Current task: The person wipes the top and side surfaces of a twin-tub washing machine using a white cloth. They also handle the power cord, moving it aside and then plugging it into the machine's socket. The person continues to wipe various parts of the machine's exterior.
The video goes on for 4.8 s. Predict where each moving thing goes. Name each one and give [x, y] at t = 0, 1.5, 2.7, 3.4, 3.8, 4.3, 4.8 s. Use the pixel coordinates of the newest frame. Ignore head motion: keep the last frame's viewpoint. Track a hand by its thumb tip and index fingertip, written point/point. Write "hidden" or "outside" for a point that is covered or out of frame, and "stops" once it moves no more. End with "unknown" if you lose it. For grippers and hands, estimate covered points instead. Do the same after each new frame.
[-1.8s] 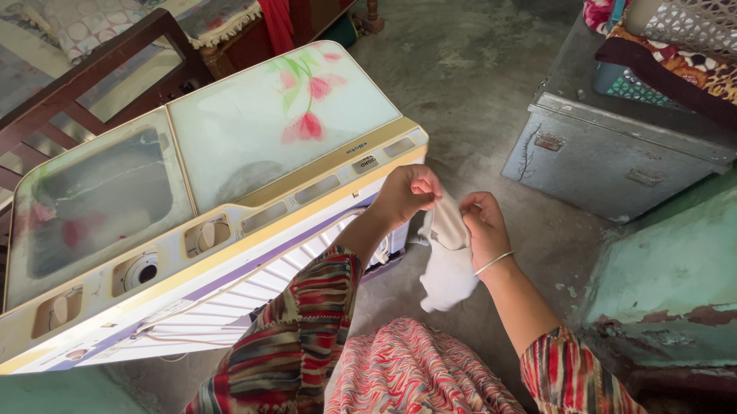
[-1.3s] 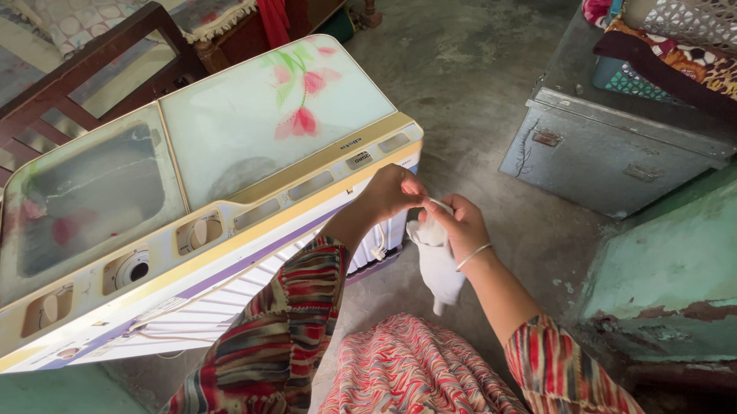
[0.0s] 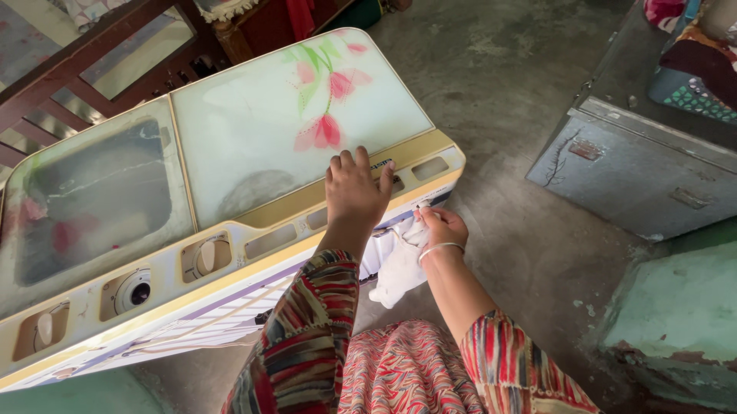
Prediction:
white cloth: [402, 260] [411, 247] [400, 252] [410, 258] [410, 246] [409, 253] [404, 244]
right hand: [425, 205]/[429, 208] [428, 207]/[429, 207] [430, 205]/[427, 206] [415, 216]/[424, 210] [423, 207]/[430, 205] [428, 203]/[426, 209] [418, 212]/[429, 209]

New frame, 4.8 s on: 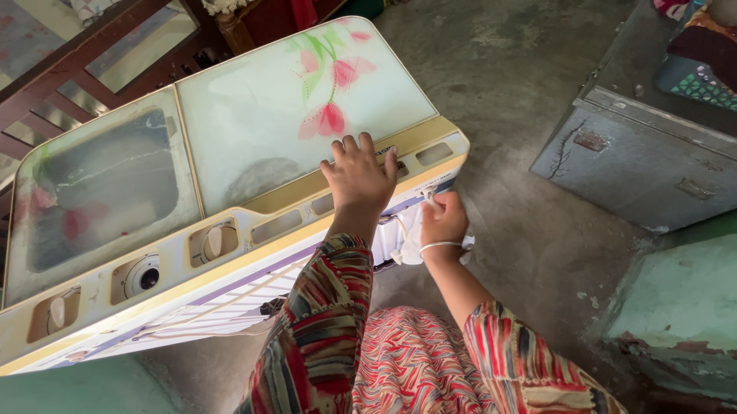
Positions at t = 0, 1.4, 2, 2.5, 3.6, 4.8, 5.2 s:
right hand: [425, 201]/[436, 199] [431, 190]/[440, 182] [436, 193]/[443, 197] [433, 196]/[441, 186] [427, 196]/[437, 189] [425, 195]/[431, 195] [440, 190]/[435, 190]

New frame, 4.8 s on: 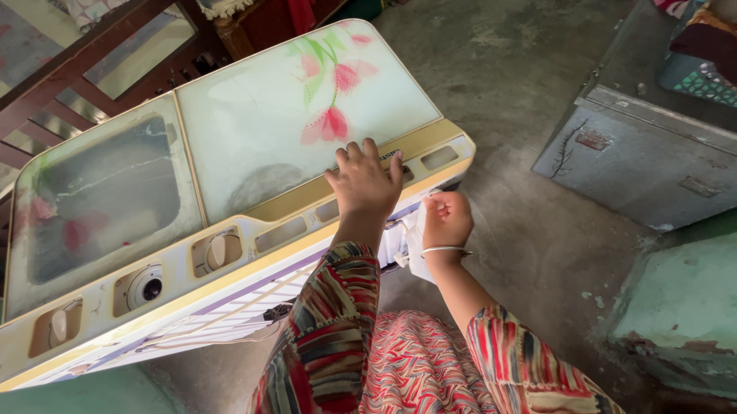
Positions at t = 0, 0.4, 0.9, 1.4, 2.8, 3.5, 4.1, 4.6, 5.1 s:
white cloth: [417, 239] [416, 248] [423, 233] [414, 238] [407, 236] [426, 212] [416, 255] [408, 257] [429, 235]
right hand: [427, 199]/[434, 199] [442, 193]/[437, 193] [438, 199]/[447, 193] [427, 201]/[442, 199] [436, 195]/[426, 201] [425, 222]/[431, 207] [428, 205]/[438, 209] [436, 206]/[419, 208] [434, 207]/[444, 200]

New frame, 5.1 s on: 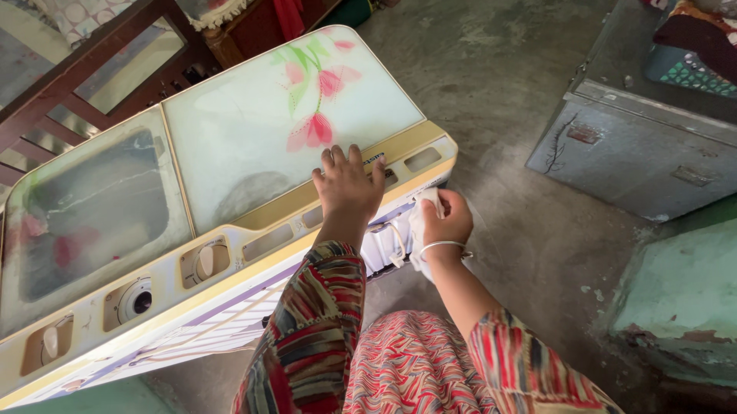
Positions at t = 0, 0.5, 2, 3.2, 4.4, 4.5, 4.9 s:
white cloth: [420, 230] [423, 255] [412, 244] [431, 233] [451, 131] [450, 128] [458, 126]
left hand: [379, 161]/[349, 147] [381, 157]/[352, 147] [382, 157]/[351, 147] [381, 164]/[349, 148] [389, 173]/[356, 148] [390, 171]/[356, 147] [393, 149]/[354, 143]
right hand: [424, 203]/[433, 195] [427, 203]/[429, 194] [422, 208]/[424, 201] [439, 194]/[442, 199] [456, 141]/[444, 122] [456, 138]/[444, 118] [460, 133]/[446, 118]

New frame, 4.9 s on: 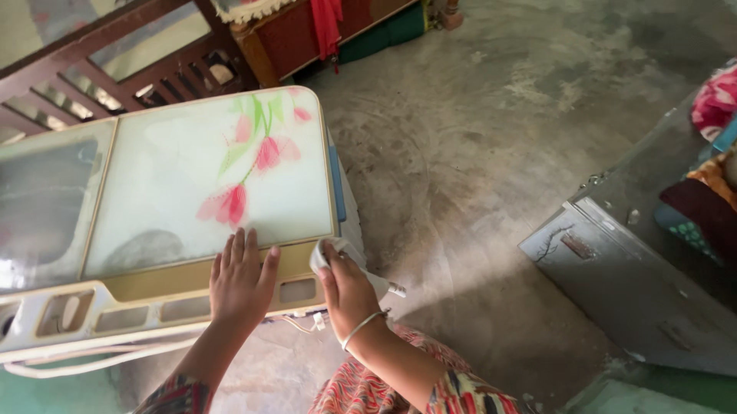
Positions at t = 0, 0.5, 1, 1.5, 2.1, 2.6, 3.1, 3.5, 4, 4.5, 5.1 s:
white cloth: [332, 255] [325, 198] [349, 215] [345, 224] [358, 205] [365, 160] [368, 164] [341, 154] [366, 185] [335, 154] [357, 217]
left hand: [276, 252]/[249, 230] [295, 244]/[256, 228] [294, 239]/[257, 222] [297, 244]/[253, 224] [319, 165]/[282, 148] [323, 156]/[290, 141] [326, 149]/[292, 138] stops
right hand: [325, 268]/[326, 241] [329, 214]/[329, 195] [329, 220]/[335, 197] [335, 237]/[332, 241] [350, 224]/[337, 223] [343, 169]/[332, 154] [362, 229]/[347, 211] [347, 161]/[346, 137] [348, 215]/[353, 195] [334, 158]/[339, 156] [356, 218]/[357, 216]

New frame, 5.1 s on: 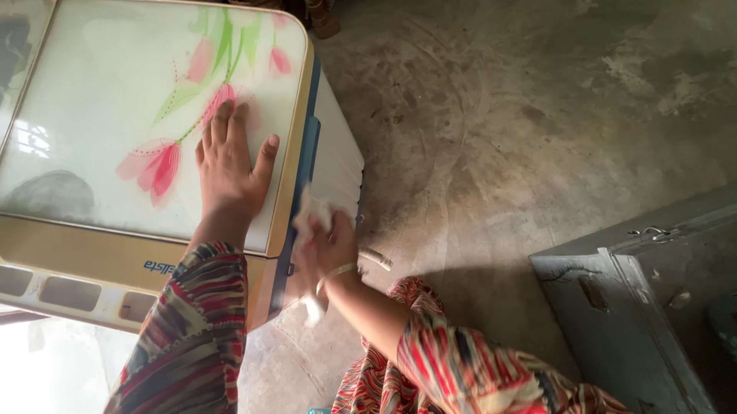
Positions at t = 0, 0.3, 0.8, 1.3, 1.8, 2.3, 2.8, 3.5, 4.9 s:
white cloth: [313, 219] [359, 158] [312, 186] [328, 172] [319, 120] [333, 196] [340, 129] [316, 251] [326, 219]
right hand: [309, 221]/[314, 217] [308, 142]/[322, 136] [304, 193]/[314, 179] [307, 184]/[315, 181] [312, 131]/[325, 123] [301, 214]/[311, 201] [322, 136]/[315, 136] [311, 261]/[313, 261] [316, 225]/[310, 213]

